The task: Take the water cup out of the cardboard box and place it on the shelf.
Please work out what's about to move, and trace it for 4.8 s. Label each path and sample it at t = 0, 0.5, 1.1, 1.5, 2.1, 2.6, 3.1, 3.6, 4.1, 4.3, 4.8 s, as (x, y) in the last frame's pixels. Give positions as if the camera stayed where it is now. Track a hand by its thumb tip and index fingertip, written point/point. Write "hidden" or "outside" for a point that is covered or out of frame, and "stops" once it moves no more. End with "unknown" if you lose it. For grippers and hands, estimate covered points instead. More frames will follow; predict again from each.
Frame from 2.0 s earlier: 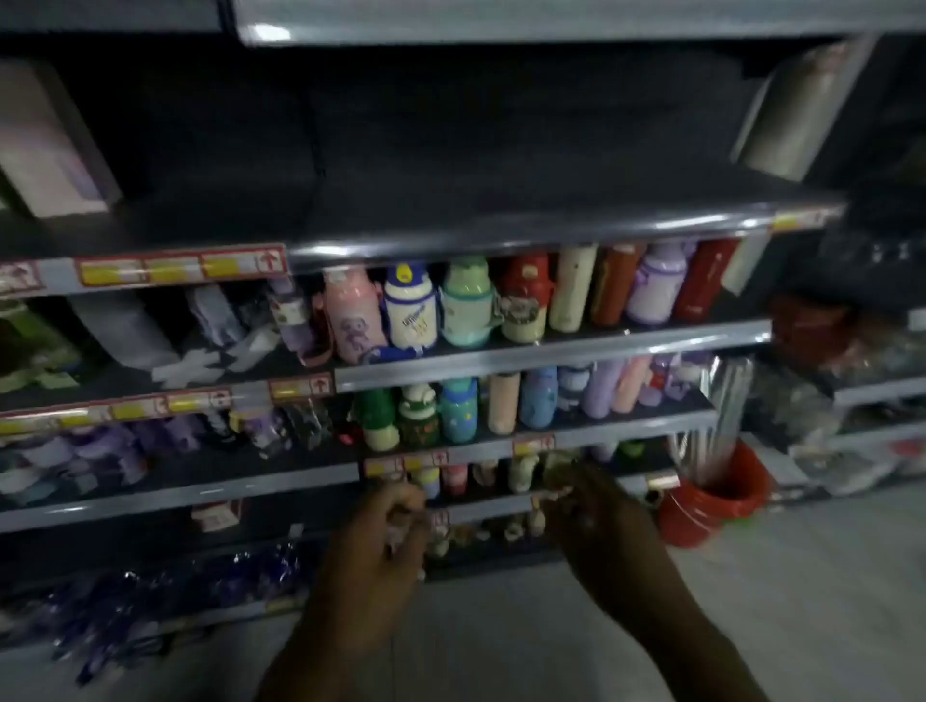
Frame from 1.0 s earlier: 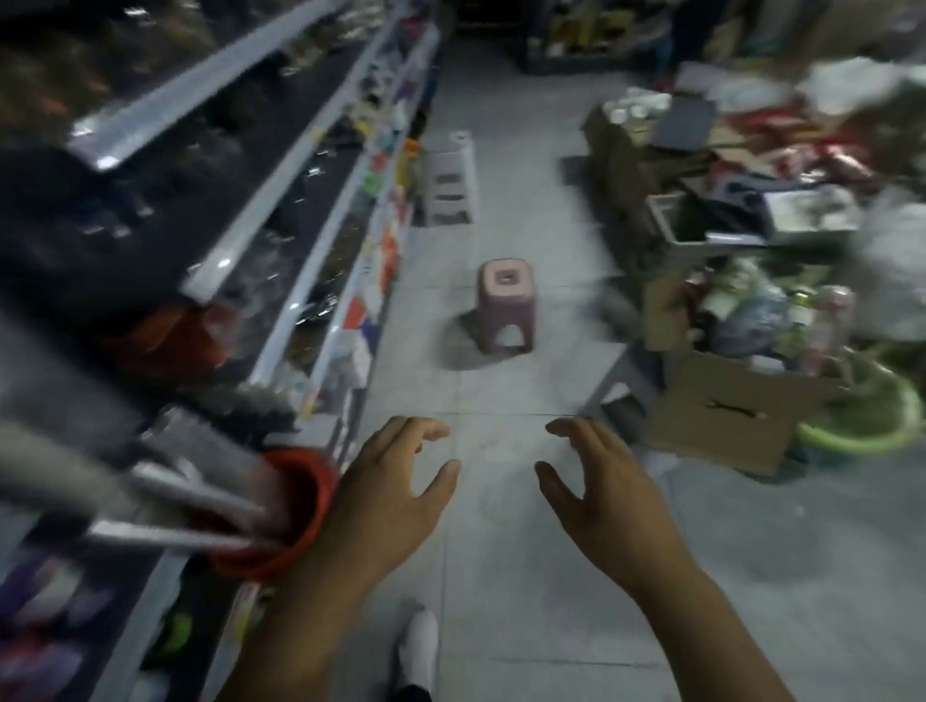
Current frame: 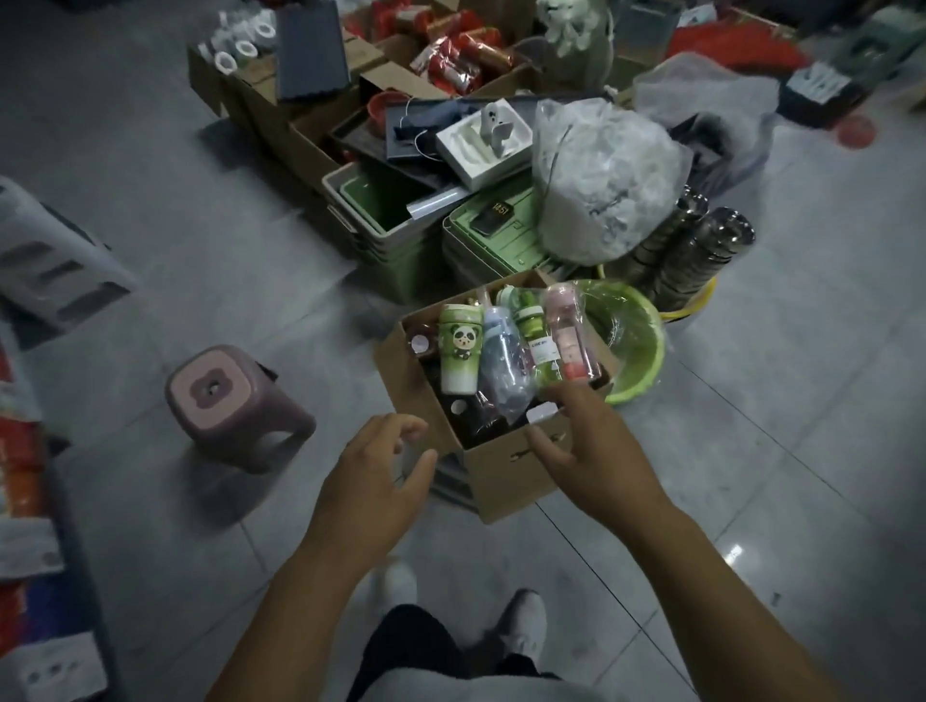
green panda cup: (460, 349) (460, 349) (460, 342) (448, 348) (418, 351) (412, 321) (460, 270) (668, 289) outside hidden hidden
light blue bottle in plastic bag: (505, 362) (505, 362) (499, 343) (493, 365) (488, 363) (490, 329) (563, 283) (847, 414) hidden hidden hidden
left hand: (429, 453)/(426, 431) (453, 345)/(442, 336) (481, 356)/(442, 339) (468, 356)/(440, 354) (431, 354)/(428, 352) (430, 309)/(424, 325) (478, 252)/(469, 271) (699, 293)/(687, 288) unknown
right hand: (529, 427)/(537, 394) (497, 350)/(524, 338) (489, 379)/(523, 354) (468, 371)/(517, 364) (467, 351)/(479, 366) (480, 326)/(479, 326) (549, 268)/(545, 279) (811, 367)/(852, 373) unknown

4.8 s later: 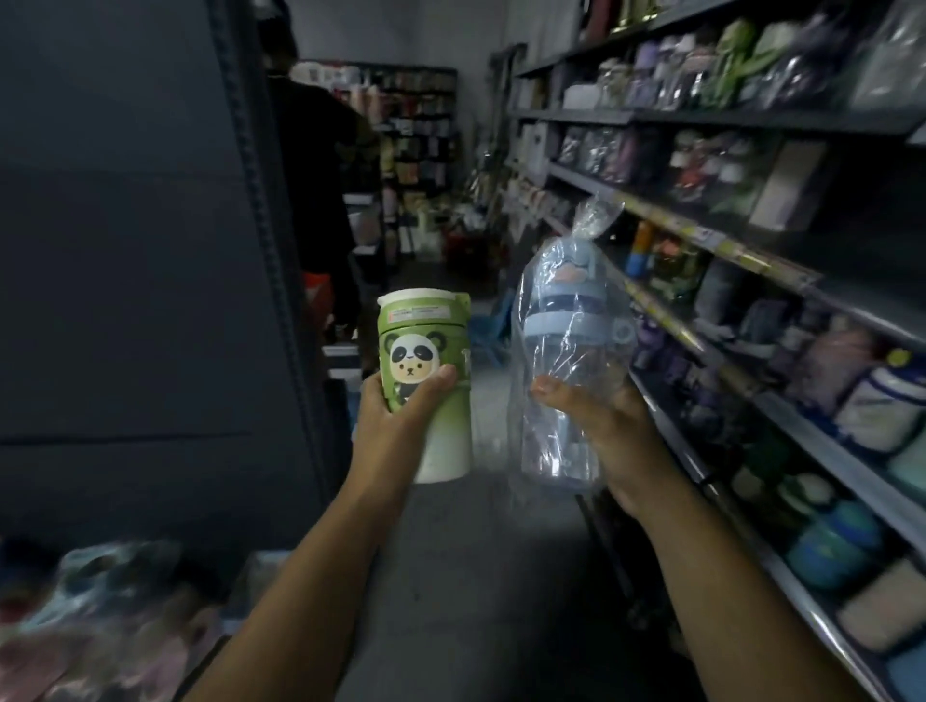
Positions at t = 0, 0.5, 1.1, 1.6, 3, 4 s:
green panda cup: (427, 385) (520, 218) (652, 203) (773, 196) (870, 205) (924, 214)
light blue bottle in plastic bag: (567, 362) (614, 245) (722, 240) (846, 245) outside outside
left hand: (454, 371)/(429, 370) (533, 208)/(532, 217) (664, 206)/(666, 210) (793, 196)/(805, 209) (885, 213)/(892, 213) outside
right hand: (533, 392)/(545, 360) (589, 249)/(607, 237) (693, 226)/(718, 227) (813, 219)/(821, 226) outside outside

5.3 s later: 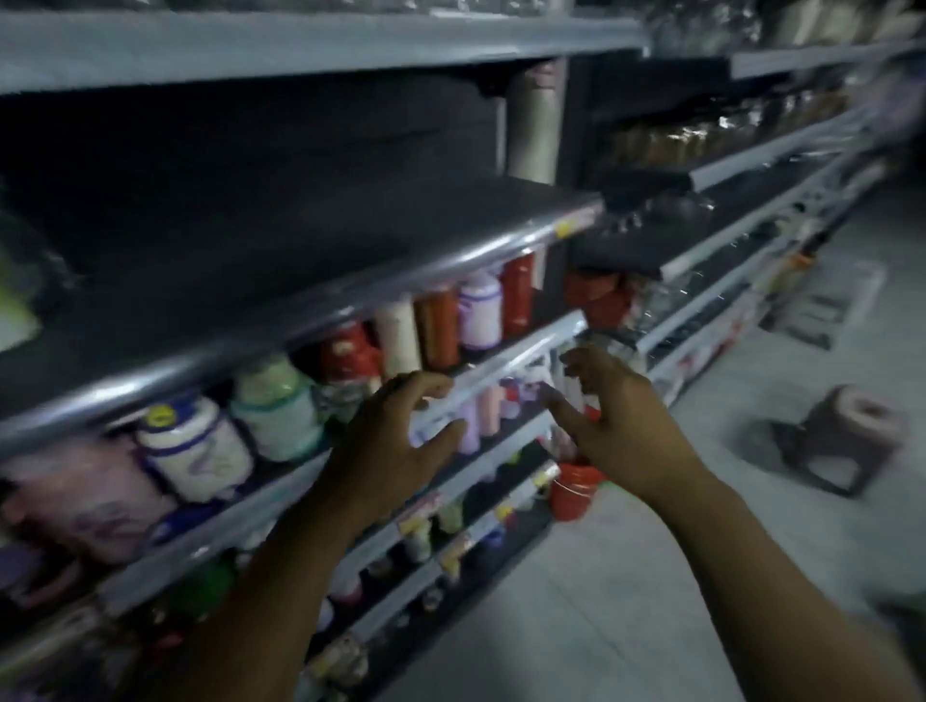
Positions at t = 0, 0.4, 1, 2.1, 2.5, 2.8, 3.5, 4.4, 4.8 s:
clear blue bottle with red button: hidden hidden outside outside outside outside outside (819, 346) (609, 324)
green bottle with white label: hidden hidden outside outside outside outside outside (901, 279) (662, 255)
left hand: (463, 423)/(453, 395) (754, 481)/(746, 453) outside outside outside outside outside (877, 313)/(782, 328) (644, 289)/(580, 303)
right hand: (552, 398)/(560, 361) (875, 519)/(896, 497) outside outside outside outside outside (884, 288)/(874, 273) (653, 267)/(637, 244)

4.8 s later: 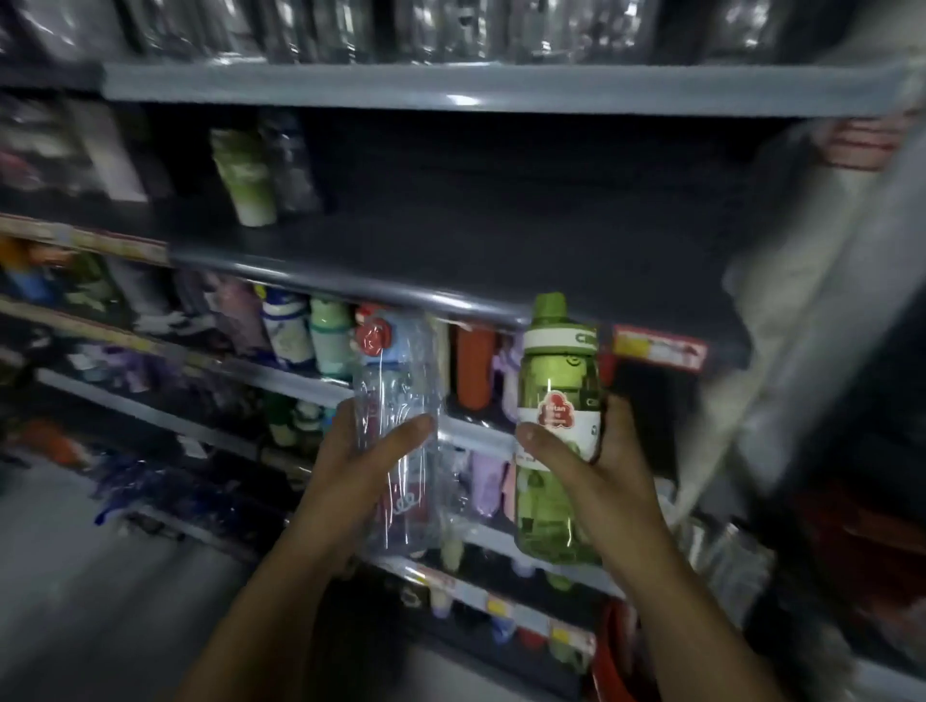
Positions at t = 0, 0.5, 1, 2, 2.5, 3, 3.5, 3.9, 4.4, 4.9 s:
clear blue bottle with red button: (396, 431) (277, 289) (222, 209) (287, 182) (288, 179) (288, 179) hidden hidden hidden hidden
green bottle with white label: (558, 431) (376, 258) (283, 197) (333, 179) (332, 174) (332, 174) hidden hidden hidden hidden
left hand: (433, 425)/(401, 392) (292, 266)/(275, 263) (215, 180)/(229, 186) (294, 182)/(285, 165) (263, 212)/(262, 199) (305, 311)/(315, 293) outside unknown
right hand: (524, 431)/(562, 398) (348, 258)/(376, 246) (265, 185)/(298, 193) (321, 172)/(331, 166) (329, 215)/(346, 210) (344, 326)/(365, 303) outside unknown

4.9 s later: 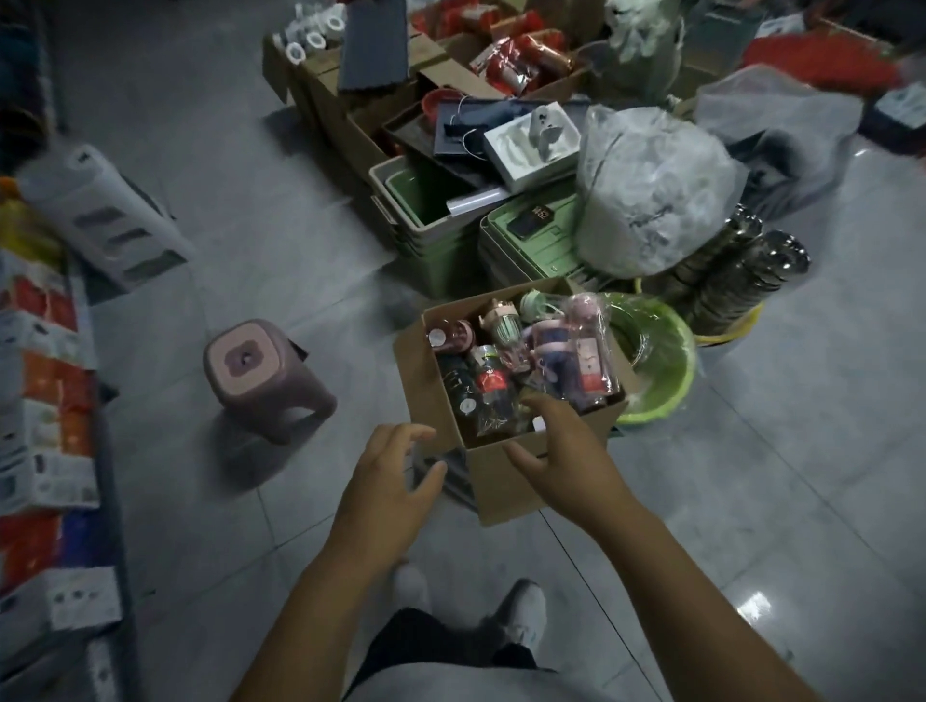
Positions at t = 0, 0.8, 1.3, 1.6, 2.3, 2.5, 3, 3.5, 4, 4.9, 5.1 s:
pink bottle with pink sleeve: (450, 336) (452, 322) (445, 333) (436, 333) (414, 340) (405, 333) (220, 458) hidden hidden hidden hidden
wrapped clear bottle with red label: (493, 385) (491, 379) (492, 382) (497, 382) (498, 346) (485, 315) (349, 317) hidden hidden hidden hidden
left hand: (444, 464)/(437, 436) (468, 323)/(442, 321) (451, 316)/(435, 337) (434, 323)/(437, 345) (427, 345)/(420, 351) (417, 326)/(406, 337) (255, 445)/(209, 465) unknown
right hand: (508, 443)/(519, 402) (483, 387)/(499, 384) (477, 384)/(498, 389) (484, 379)/(503, 383) (497, 337)/(493, 354) (480, 314)/(478, 321) (331, 351)/(340, 315) unknown

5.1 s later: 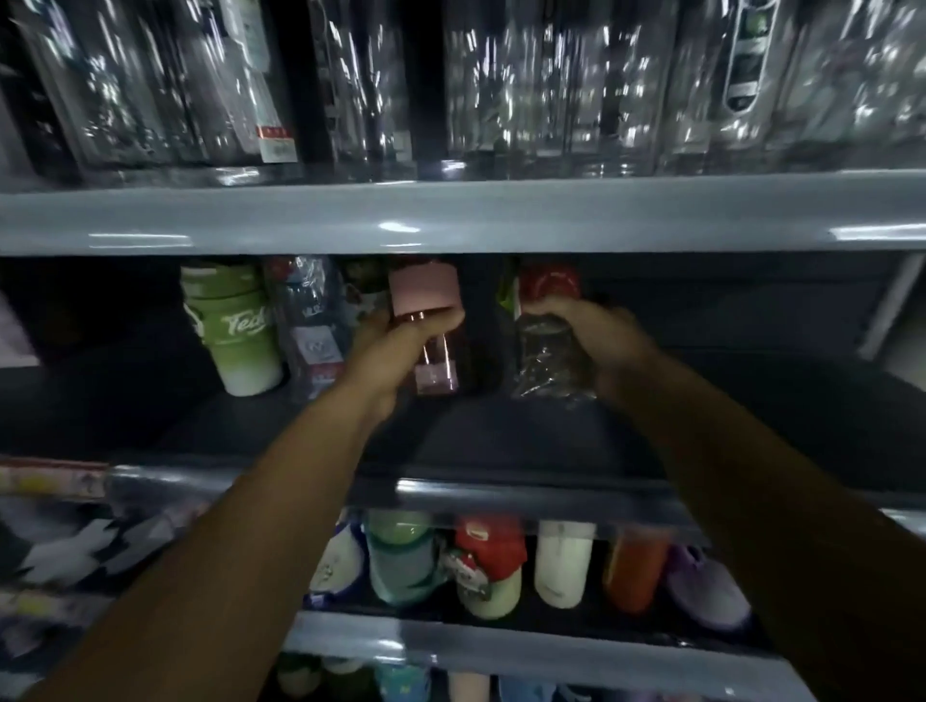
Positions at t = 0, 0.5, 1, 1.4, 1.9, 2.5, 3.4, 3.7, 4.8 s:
wrapped clear bottle with red label: (551, 327) (502, 315) (495, 313) (498, 303) (498, 303) hidden hidden hidden hidden
left hand: (461, 317)/(436, 303) (450, 325)/(414, 298) (444, 327)/(420, 321) (455, 385)/(438, 352) outside unknown
right hand: (521, 313)/(527, 326) (476, 317)/(507, 315) (472, 332)/(500, 310) (554, 375)/(567, 359) outside unknown

